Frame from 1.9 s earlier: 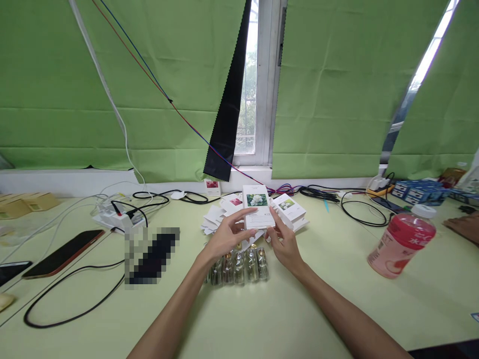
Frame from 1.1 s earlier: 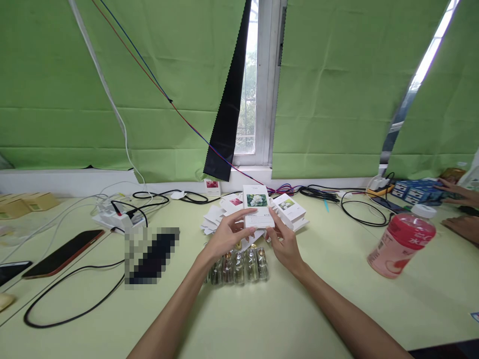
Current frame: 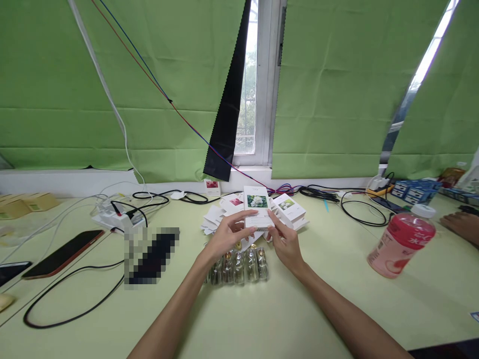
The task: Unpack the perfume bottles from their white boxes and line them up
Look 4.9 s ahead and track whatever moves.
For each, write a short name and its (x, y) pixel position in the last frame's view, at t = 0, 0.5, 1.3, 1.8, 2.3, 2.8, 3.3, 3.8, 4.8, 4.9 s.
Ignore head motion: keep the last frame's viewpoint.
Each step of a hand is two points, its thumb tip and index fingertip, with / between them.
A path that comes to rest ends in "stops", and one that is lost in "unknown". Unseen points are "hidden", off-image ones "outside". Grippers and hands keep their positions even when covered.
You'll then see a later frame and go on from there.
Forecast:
white perfume box with green flower picture: (258, 207) (260, 209) (272, 217) (275, 219) (272, 223) (270, 229) (268, 233) (268, 238) stops
left hand: (257, 228)/(258, 213) (258, 231)/(260, 216) (261, 232)/(267, 225) (261, 230)/(266, 222) (256, 225)/(262, 219) (256, 221)/(260, 217) (254, 220)/(257, 213) (253, 218)/(257, 214) (249, 214)/(255, 213) (248, 213)/(255, 213)
right hand: (271, 226)/(267, 211) (276, 220)/(278, 204) (271, 222)/(278, 209) (273, 223)/(287, 208) (269, 230)/(279, 213) (266, 234)/(275, 211) (261, 239)/(270, 214) unknown

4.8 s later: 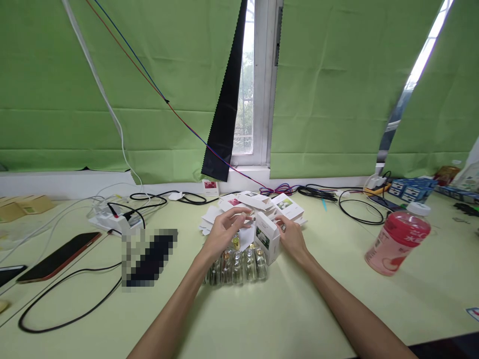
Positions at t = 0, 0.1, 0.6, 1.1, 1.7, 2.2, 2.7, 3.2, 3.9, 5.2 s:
white perfume box with green flower picture: (266, 237) (266, 237) (266, 237) (266, 237) (266, 237) (266, 237) (267, 240) (269, 247) (271, 250) (272, 251)
left hand: (247, 214)/(253, 214) (245, 213)/(253, 213) (240, 210)/(248, 212) (234, 204)/(242, 212) (224, 202)/(234, 208) (238, 208)/(244, 216) (252, 224)/(263, 220) (259, 234)/(270, 226) (261, 236)/(270, 228) (263, 240)/(266, 229)
right hand: (276, 224)/(272, 220) (275, 226)/(270, 222) (272, 235)/(264, 230) (272, 245)/(265, 246) (273, 247)/(266, 247) (272, 250)/(266, 250) (271, 250)/(267, 252) (267, 244)/(265, 247) (268, 239)/(265, 245) (281, 228)/(274, 219)

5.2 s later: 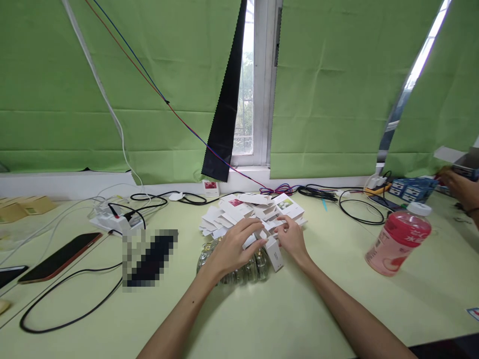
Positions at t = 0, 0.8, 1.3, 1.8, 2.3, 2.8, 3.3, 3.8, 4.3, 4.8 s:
white perfume box with green flower picture: (272, 251) (272, 252) (273, 250) (269, 244) (256, 232) (254, 230) (248, 229) stops
plain white folded cardboard insert: (269, 230) (269, 224) (269, 215) (273, 207) (285, 196) (270, 214) (261, 218) (257, 223) stops
left hand: (263, 240)/(266, 229) (264, 240)/(267, 229) (264, 239)/(267, 230) (262, 237)/(265, 227) (254, 228)/(258, 220) (252, 224)/(252, 212) (251, 229)/(249, 207) (257, 238)/(248, 213) (259, 239)/(247, 213) (254, 232)/(245, 212)
right hand: (281, 228)/(275, 220) (276, 214)/(272, 223) (287, 210)/(281, 213) (302, 203)/(297, 207) (300, 203)/(298, 213) (285, 212)/(286, 212) (278, 218)/(280, 221) (275, 220)/(274, 220) (273, 222)/(272, 222) (271, 222)/(270, 223)

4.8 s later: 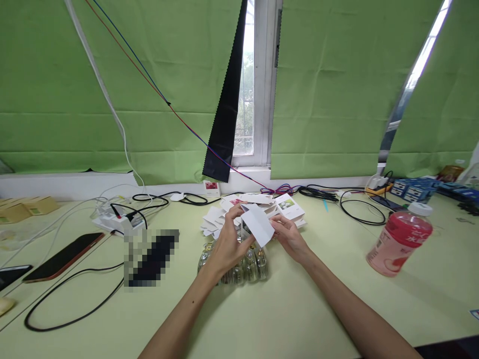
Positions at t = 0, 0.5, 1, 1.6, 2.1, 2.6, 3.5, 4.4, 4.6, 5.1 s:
white perfume box with green flower picture: (246, 229) (248, 226) (250, 215) stops
plain white folded cardboard insert: (258, 224) (263, 226) (266, 224) (266, 218) (268, 219) (266, 222) (268, 224) (272, 226) stops
left hand: (254, 233)/(246, 212) (256, 233)/(246, 206) (260, 238)/(251, 207) (255, 233)/(256, 211) (257, 234)/(258, 215) (259, 233)/(255, 207) (251, 228)/(254, 206) (256, 236)/(270, 219) (257, 238)/(272, 221) (258, 238)/(273, 223)
right hand: (272, 222)/(271, 223) (274, 220)/(272, 220) (279, 215)/(278, 220) (282, 214)/(282, 222) (284, 213)/(274, 218) (287, 215)/(269, 212) (289, 211)/(269, 209) (289, 214)/(274, 211) (288, 214)/(274, 211) (284, 216)/(275, 211)

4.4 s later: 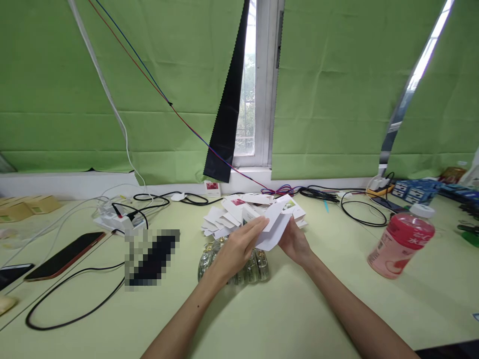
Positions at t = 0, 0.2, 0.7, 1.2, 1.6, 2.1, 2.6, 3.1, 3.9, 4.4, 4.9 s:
left hand: (257, 236)/(271, 219) (258, 238)/(273, 221) (258, 238)/(274, 223) (258, 239)/(274, 225) (258, 239)/(274, 225) (258, 240)/(273, 226) (260, 240)/(274, 226) (266, 243)/(273, 225) (270, 246)/(273, 227) (269, 245)/(274, 231) (270, 245)/(269, 232)

